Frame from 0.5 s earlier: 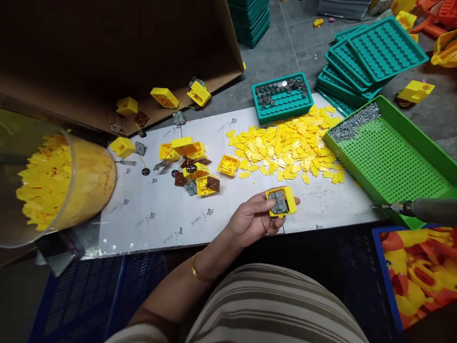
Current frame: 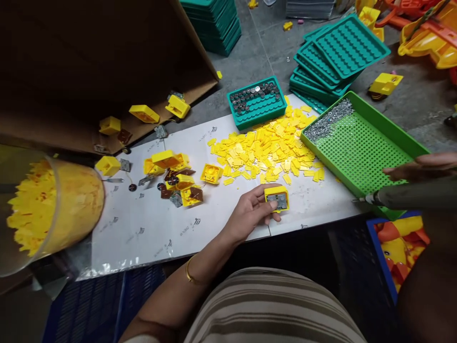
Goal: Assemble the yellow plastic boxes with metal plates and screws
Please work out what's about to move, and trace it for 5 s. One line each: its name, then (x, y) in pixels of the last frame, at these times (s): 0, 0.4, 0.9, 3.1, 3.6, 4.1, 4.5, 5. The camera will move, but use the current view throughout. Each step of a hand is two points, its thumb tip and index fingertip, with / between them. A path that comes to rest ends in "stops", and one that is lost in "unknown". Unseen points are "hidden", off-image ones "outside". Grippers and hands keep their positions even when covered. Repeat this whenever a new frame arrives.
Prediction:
yellow plastic box with fitted plate: (276, 199) (293, 199) (300, 198) (300, 196) (288, 190) (270, 199) (253, 195) (255, 195)
grey electric screwdriver: (421, 196) hidden outside hidden outside outside outside outside
left hand: (284, 202)/(284, 187) (301, 198)/(300, 192) (306, 196)/(305, 191) (306, 198)/(305, 202) (281, 180)/(293, 184) (269, 209)/(279, 183) (253, 210)/(263, 179) (254, 208)/(264, 180)
right hand: outside/(430, 159) (455, 136)/outside outside/(451, 43) unknown

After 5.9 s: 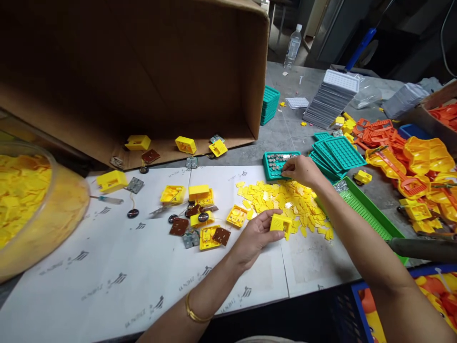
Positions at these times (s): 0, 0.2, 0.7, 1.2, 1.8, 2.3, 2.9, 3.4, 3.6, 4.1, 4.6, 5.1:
yellow plastic box with fitted plate: (281, 226) (273, 217) (265, 210) (267, 212) (267, 214) (269, 215) (266, 212) (264, 215) (270, 217) (268, 212) (270, 213) (283, 230)
left hand: (288, 235)/(282, 214) (280, 224)/(274, 207) (275, 215)/(268, 203) (277, 218)/(270, 203) (277, 221)/(271, 206) (275, 219)/(268, 206) (265, 209)/(267, 204) (272, 212)/(272, 205) (279, 221)/(279, 209) (265, 209)/(268, 202) (269, 211)/(269, 202) (287, 232)/(284, 219)
right hand: (283, 175)/(282, 173) (284, 175)/(285, 175) (274, 211)/(272, 213) (278, 217)/(272, 216) (279, 216)/(277, 218) (285, 174)/(283, 175) (277, 189)/(275, 189) (274, 213)/(272, 216) (279, 220)/(280, 216) (283, 212)/(279, 207) (277, 218)/(274, 213) (296, 220)/(293, 220)

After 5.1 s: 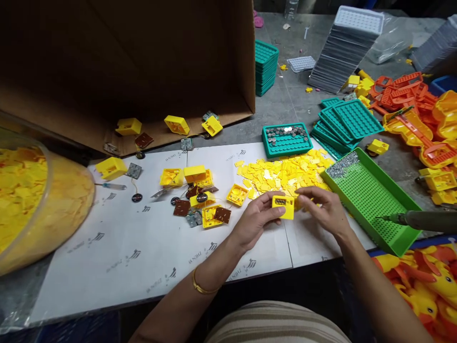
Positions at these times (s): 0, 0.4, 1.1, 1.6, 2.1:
yellow plastic box with fitted plate: (283, 207) (262, 189) (277, 194) (276, 199) (279, 208)
grey electric screwdriver: (432, 220) (432, 220) (432, 220) (432, 220) outside
left hand: (287, 208)/(285, 196) (266, 189)/(263, 180) (271, 194)/(275, 184) (273, 193)/(278, 190) (284, 204)/(282, 198)
right hand: (297, 196)/(295, 196) (276, 184)/(278, 181) (286, 192)/(283, 189) (288, 199)/(287, 192) (443, 216)/(423, 195)

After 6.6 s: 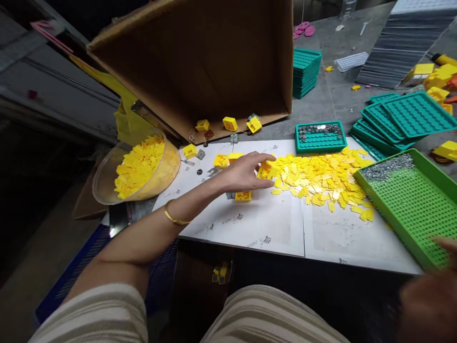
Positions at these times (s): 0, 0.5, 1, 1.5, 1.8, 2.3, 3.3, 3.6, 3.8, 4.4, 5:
yellow plastic box: (235, 158) (263, 145) (245, 135) (266, 161) (276, 161) (281, 211) (285, 231) (301, 224) (309, 227) (307, 229) (305, 234)
grey circuit plate with wired speaker: hidden (276, 167) (281, 179) (285, 188) (287, 193) (298, 214) (298, 214) (310, 208) (319, 213) (321, 221) (323, 229)
left hand: (274, 184)/(275, 162) (280, 140)/(275, 138) (244, 115)/(247, 125) (271, 146)/(273, 152) (296, 161)/(293, 158) (295, 199)/(295, 204) (284, 213)/(298, 226) (294, 210)/(307, 214) (305, 218)/(314, 215) (313, 237)/(317, 221) (317, 243)/(312, 227)

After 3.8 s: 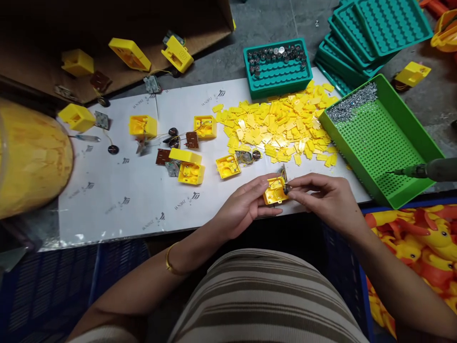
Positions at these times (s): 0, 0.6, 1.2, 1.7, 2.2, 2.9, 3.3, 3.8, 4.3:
yellow plastic box: (276, 191) (273, 194) (271, 201) (271, 210) (272, 209) (271, 192) (270, 196) (268, 196) (272, 198)
grey circuit plate with wired speaker: (283, 174) (287, 183) (290, 192) (288, 186) (278, 181) (274, 198) (270, 211) (270, 214) (270, 205)
left hand: (270, 183)/(279, 176) (279, 201)/(283, 183) (284, 208)/(278, 190) (286, 204)/(286, 207) (284, 206)/(287, 204) (269, 191)/(280, 177) (269, 190)/(278, 178) (272, 195)/(280, 180) (270, 199)/(284, 181)
right hand: (289, 194)/(287, 186) (282, 199)/(284, 199) (293, 195)/(290, 167) (292, 190)/(284, 183) (284, 186)/(289, 173) (279, 203)/(275, 195) (277, 217)/(268, 212) (281, 217)/(272, 210) (286, 208)/(279, 202)

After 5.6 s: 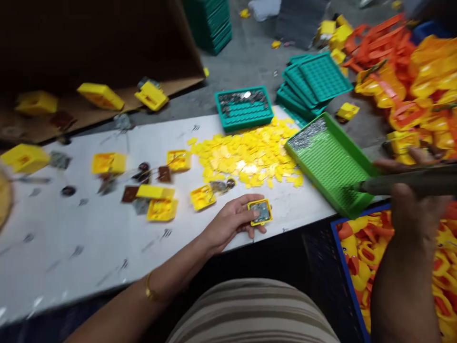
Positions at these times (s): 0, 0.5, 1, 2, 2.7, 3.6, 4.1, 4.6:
grey electric screwdriver: (414, 183) outside (453, 66) (446, 64) hidden (386, 190) (447, 172) outside
yellow plastic box: (260, 212) (285, 204) (285, 199) (286, 199) (287, 200) (288, 201) (276, 194) (266, 201)
grey circuit plate with wired speaker: (261, 212) (286, 204) (286, 200) (287, 199) (288, 200) (289, 201) (276, 196) hidden
left hand: (264, 214)/(263, 200) (292, 204)/(288, 197) (291, 199)/(289, 200) (293, 198)/(291, 198) (293, 201)/(293, 197) (293, 203)/(293, 208) (270, 182)/(279, 187) (268, 208)/(270, 185)
right hand: (381, 182)/(370, 169) (405, 105)/(405, 104) (380, 84)/(373, 86) (377, 82)/(368, 92) unknown

